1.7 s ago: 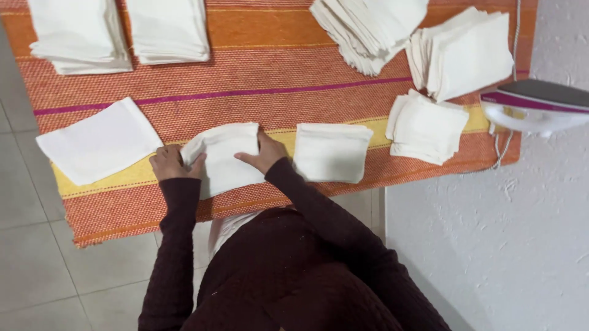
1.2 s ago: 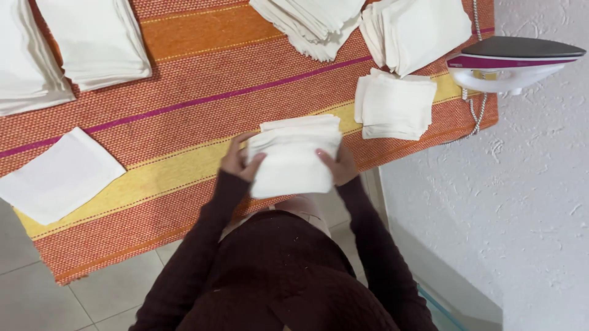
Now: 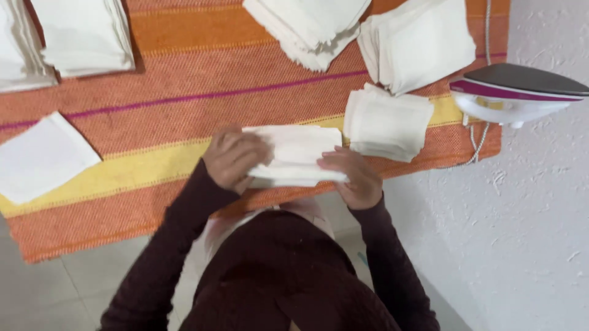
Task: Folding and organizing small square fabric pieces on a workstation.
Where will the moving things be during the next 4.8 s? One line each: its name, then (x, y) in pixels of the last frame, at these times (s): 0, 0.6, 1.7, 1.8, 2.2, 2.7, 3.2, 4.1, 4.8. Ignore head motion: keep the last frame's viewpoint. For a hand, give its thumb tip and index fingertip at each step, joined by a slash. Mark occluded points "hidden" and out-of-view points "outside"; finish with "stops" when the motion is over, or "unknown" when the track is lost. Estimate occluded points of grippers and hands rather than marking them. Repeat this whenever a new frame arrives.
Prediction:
stack of white fabric squares: (293, 161) (285, 157) outside outside outside outside outside hidden hidden
small stack of white fabric squares: (293, 152) (285, 159) outside outside outside outside outside hidden hidden
white fabric square: hidden hidden hidden hidden hidden hidden hidden (223, 130) (207, 135)
white rectangular fabric pieces: hidden hidden hidden hidden hidden hidden hidden (173, 143) (158, 146)
left hand: (265, 171)/(266, 162) (257, 164)/(251, 153) (163, 159)/(155, 143) (168, 160)/(163, 144) (207, 164)/(212, 160) (184, 161)/(180, 149) (190, 160)/(181, 139) (204, 171)/(213, 178) (180, 143)/(174, 142)
right hand: (323, 173)/(319, 165) (328, 161)/(330, 153) outside outside outside outside outside (232, 197)/(219, 185) (242, 147)/(235, 127)

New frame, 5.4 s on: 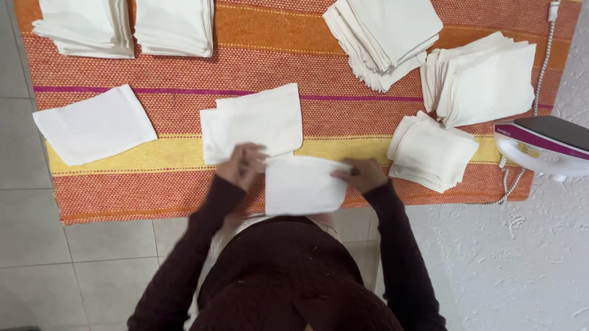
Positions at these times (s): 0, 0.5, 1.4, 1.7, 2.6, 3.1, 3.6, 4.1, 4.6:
white fabric square: (260, 120) (265, 127) (307, 190) (311, 190) (308, 204) (308, 204) hidden hidden hidden
white fabric square: hidden hidden (262, 129) (262, 129) (263, 128) (306, 163) (305, 181) (307, 177) (301, 178)
left hand: (260, 161)/(252, 147) (233, 115)/(223, 111) (279, 164)/(275, 159) (277, 160)/(272, 159) (237, 123)/(221, 117) (291, 186)/(291, 187) (278, 167)/(274, 158) (253, 163)/(239, 147) (232, 134)/(218, 123)
right hand: (334, 180)/(338, 165) (288, 104)/(297, 96) (336, 171)/(341, 169) (339, 166)/(341, 168) (313, 151)/(323, 134) (319, 159)/(316, 145) (335, 171)/(341, 171) (332, 178)/(347, 168) (312, 156)/(321, 143)

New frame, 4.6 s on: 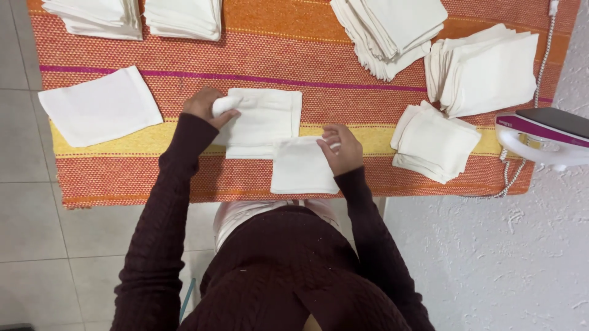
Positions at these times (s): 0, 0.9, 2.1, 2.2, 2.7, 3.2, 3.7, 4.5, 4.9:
white rectangular fabric pieces: (224, 112) (137, 153) (132, 159) stops
thin stack of white fabric squares: (264, 120) (250, 125) (277, 69) (276, 68) (284, 67) stops
small bundle of white fabric squares: hidden hidden hidden hidden outside outside outside outside (348, 87)
left hand: (238, 117)/(225, 107) (128, 158)/(87, 133) (275, 120)/(276, 106) (269, 117)/(272, 110) (276, 127)/(277, 120) (292, 142)/(289, 128) (273, 94)/(248, 66) (263, 77)/(233, 40) (314, 112)/(310, 81)
right hand: (318, 141)/(327, 128) (265, 118)/(268, 95) (307, 98)/(317, 85) (306, 100)/(316, 86) (331, 128)/(337, 118) (357, 110)/(362, 97) (363, 28)/outside outside (358, 77)/(351, 58)

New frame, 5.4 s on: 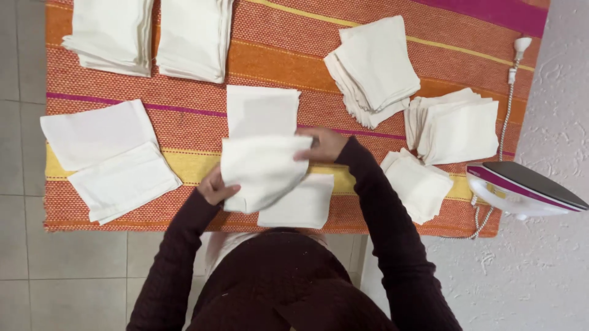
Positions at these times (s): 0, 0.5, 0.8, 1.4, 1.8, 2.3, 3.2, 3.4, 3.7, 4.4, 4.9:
small bundle of white fabric squares: (264, 171) (261, 113) (262, 121) (263, 115) stops
left hand: (239, 182)/(235, 152) (239, 130)/(229, 115) (236, 136)/(232, 112) (282, 144)/(279, 137) (288, 151)/(288, 142) (276, 135)/(280, 136) (280, 138)/(282, 136) (283, 145)/(288, 147) (286, 145)/(290, 140) (283, 141)/(289, 135) (287, 146)/(290, 139)
right hand: (297, 160)/(291, 143) (284, 128)/(295, 115) (289, 138)/(301, 123) (301, 145)/(306, 130) (295, 146)/(303, 134) (297, 149)/(295, 144) (296, 150)/(297, 147) (297, 148)/(295, 146) (298, 146)/(296, 144) (295, 145)/(300, 137) (292, 148)/(292, 141)

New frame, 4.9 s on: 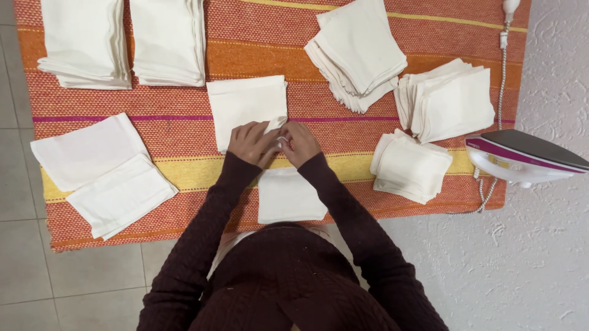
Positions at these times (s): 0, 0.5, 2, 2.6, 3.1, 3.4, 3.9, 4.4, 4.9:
small bundle of white fabric squares: (248, 110) (254, 113) (257, 25) stops
small bundle of white fabric squares: (361, 44) (361, 44) (361, 44) (361, 44) (392, 33) (368, 94) (275, 149) (280, 170) (211, 169)
left hand: (275, 139)/(277, 132) (273, 142)/(275, 123) (240, 98)/(230, 77) (252, 105)/(245, 84) (259, 107)/(248, 83) (277, 116)/(282, 76) (253, 155)/(253, 146) (254, 190)/(252, 182) (192, 204)/(177, 185)
right hand: (282, 141)/(281, 133) (292, 102)/(278, 108) (290, 102)/(304, 71) (355, 44)/(362, 33) (416, 20)/(414, 29) (385, 76)/(378, 74) (309, 161)/(301, 134) (299, 164)/(302, 142) (243, 152)/(243, 134)

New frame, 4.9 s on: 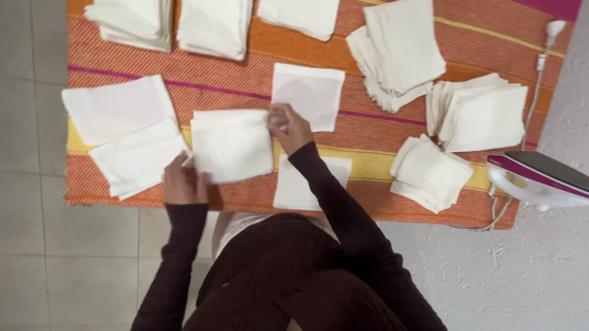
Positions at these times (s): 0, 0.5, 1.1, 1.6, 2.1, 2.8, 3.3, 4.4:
small bundle of white fabric squares: (232, 145) (229, 144) (230, 142) (229, 142) (228, 142) (227, 141) (231, 139) (311, 99)
left hand: (214, 175)/(202, 154) (259, 176)/(257, 164) (231, 153)/(229, 152) (254, 164)/(252, 159) (233, 156)/(234, 158) (219, 152)/(201, 132) (250, 165)/(248, 144) (286, 110)/(273, 76)
right hand: (271, 131)/(274, 113) (275, 167)/(277, 163) (273, 172)/(271, 165) (266, 161)/(265, 158) (262, 169)/(261, 165) (258, 171)/(256, 164) (260, 165)/(258, 162) (325, 106)/(336, 92)

